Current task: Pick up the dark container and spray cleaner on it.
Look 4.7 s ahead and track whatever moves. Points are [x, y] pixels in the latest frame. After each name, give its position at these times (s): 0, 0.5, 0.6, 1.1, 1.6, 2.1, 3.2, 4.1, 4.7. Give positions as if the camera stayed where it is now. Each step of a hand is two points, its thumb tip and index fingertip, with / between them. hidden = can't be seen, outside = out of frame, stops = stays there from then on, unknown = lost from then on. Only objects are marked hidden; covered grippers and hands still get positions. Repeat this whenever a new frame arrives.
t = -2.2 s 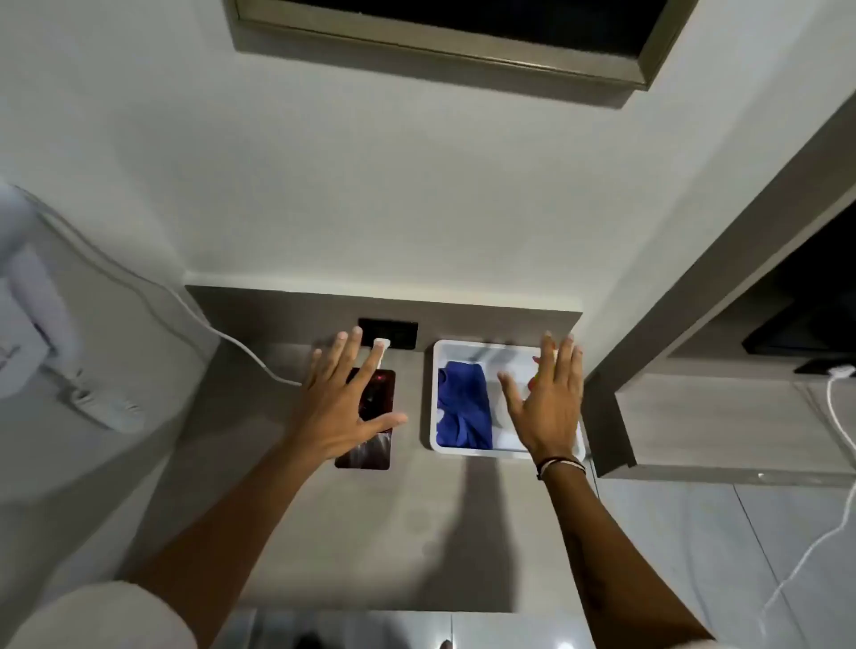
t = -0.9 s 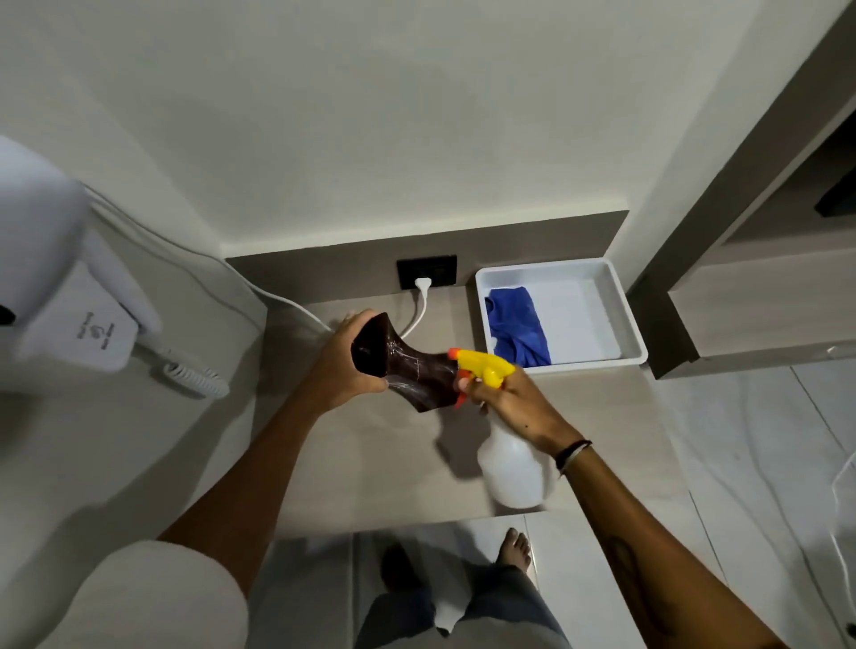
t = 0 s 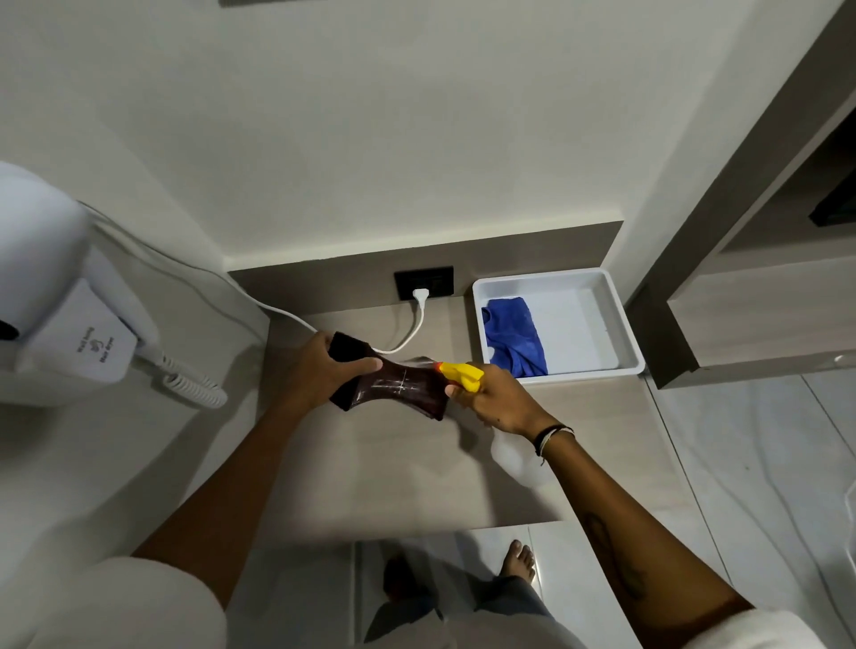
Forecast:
dark red hourglass-shaped container: [388, 381] [388, 395] [389, 397] [386, 393] [387, 395] [390, 395] [378, 392] [383, 394] [410, 379]
white spray bottle with yellow nozzle: [510, 439] [495, 444] [490, 445] [501, 447] [515, 451] [504, 449] [498, 448] [497, 450] [578, 333]
left hand: [380, 364]/[347, 349] [365, 351]/[348, 331] [377, 362]/[346, 330] [353, 420]/[347, 340] [373, 376]/[343, 365] [375, 375]/[352, 336] [366, 402]/[340, 367] [360, 428]/[351, 355] [409, 408]/[378, 341]
right hand: [448, 385]/[453, 387] [435, 392]/[425, 372] [428, 393]/[418, 373] [432, 398]/[422, 380] [450, 404]/[451, 390] [438, 401]/[440, 399] [432, 399]/[436, 392] [428, 406]/[426, 390] [573, 289]/[578, 269]

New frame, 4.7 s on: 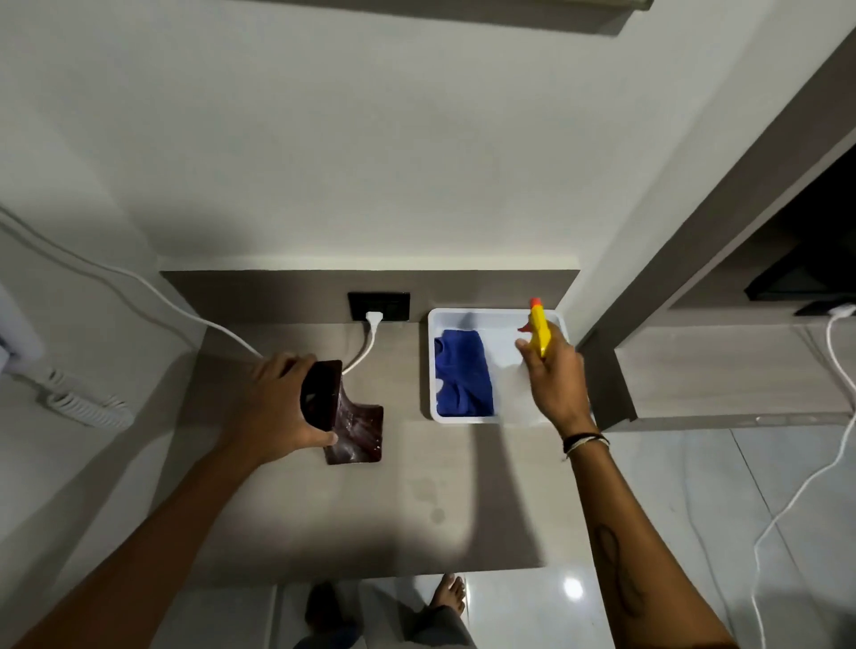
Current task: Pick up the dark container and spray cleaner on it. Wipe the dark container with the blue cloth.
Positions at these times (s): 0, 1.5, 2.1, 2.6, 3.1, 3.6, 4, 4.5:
dark red hourglass-shaped container: [344, 418] [362, 405] [330, 435] [286, 439] [302, 439] [300, 441] [316, 447] [306, 447]
blue cloth: [463, 375] [454, 365] [441, 409] [331, 454] [356, 444] [356, 443] [393, 465] [359, 465]
left hand: [340, 448]/[317, 370] [374, 437]/[346, 360] [309, 468]/[302, 389] [281, 483]/[277, 403] [276, 483]/[273, 404] [277, 485]/[268, 404] [280, 427]/[253, 384] [295, 485]/[273, 404]
right hand: [523, 338]/[530, 317] [451, 370]/[450, 334] [459, 408]/[464, 368] [347, 486]/[339, 421] [368, 469]/[364, 414] [371, 472]/[364, 418] [396, 459]/[381, 428] [372, 464]/[372, 406]

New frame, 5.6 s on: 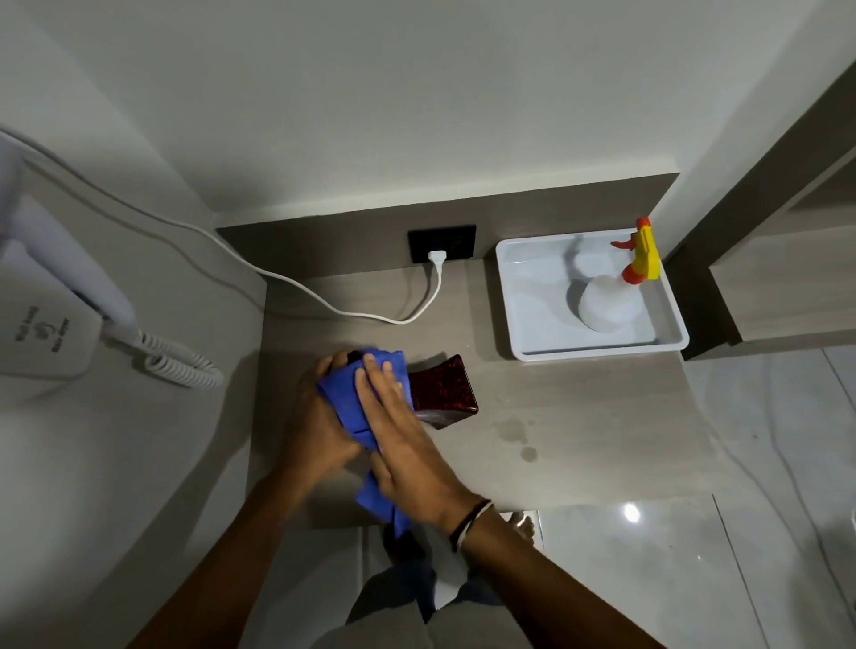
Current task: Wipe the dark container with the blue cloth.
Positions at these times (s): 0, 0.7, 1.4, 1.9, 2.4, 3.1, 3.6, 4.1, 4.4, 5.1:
dark red hourglass-shaped container: [431, 389] [405, 399] [447, 386] [434, 388] [433, 385] [399, 396] [405, 393] [382, 393] stops
blue cloth: [357, 412] [481, 401] [398, 406] [366, 409] [367, 405] [471, 411] [458, 402] [405, 408] [426, 396] [414, 409]
left hand: [362, 438]/[337, 371] [387, 385]/[335, 334] [393, 421]/[376, 354] [381, 421]/[360, 367] [382, 423]/[367, 370] [377, 380]/[328, 330] [376, 436]/[344, 352] [392, 432]/[365, 360] [394, 435]/[364, 361] [392, 431]/[366, 351]
right hand: [386, 452]/[370, 374] [482, 394]/[465, 377] [414, 431]/[402, 356] [395, 448]/[380, 369] [385, 435]/[374, 358] [468, 404]/[453, 384] [474, 408]/[475, 352] [423, 433]/[408, 365] [443, 424]/[427, 356] [424, 433]/[418, 365]

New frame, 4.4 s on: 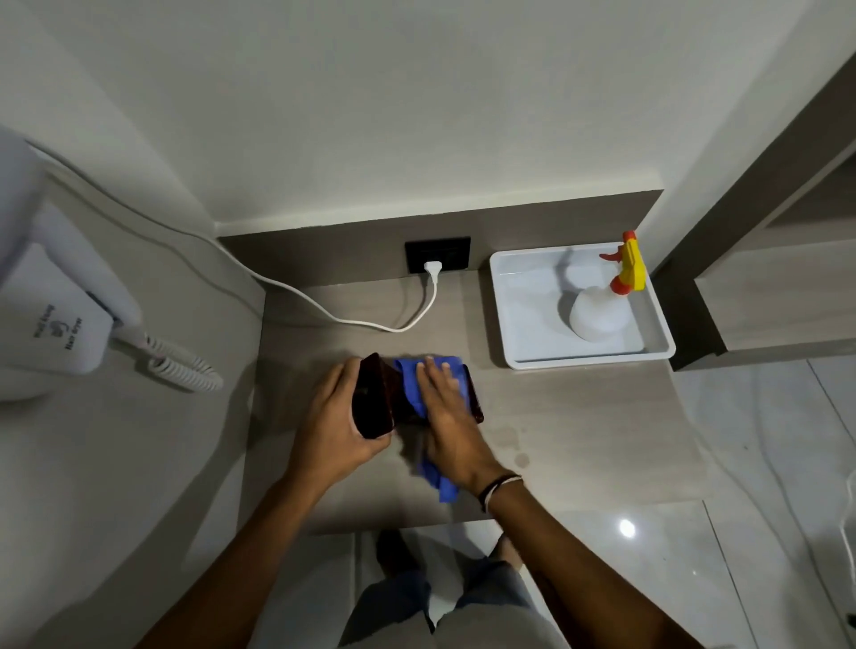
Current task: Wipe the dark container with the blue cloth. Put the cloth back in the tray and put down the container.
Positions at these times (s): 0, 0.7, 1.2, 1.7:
dark red hourglass-shaped container: [389, 395] [383, 393] [429, 371] [441, 366]
blue cloth: [421, 400] [410, 413] [514, 344] [520, 302]
left hand: [390, 439]/[361, 366] [389, 434]/[364, 356] [427, 406]/[408, 324] [451, 399]/[417, 319]
right hand: [439, 428]/[423, 361] [420, 437]/[414, 369] [530, 350]/[518, 301] [511, 324]/[518, 287]

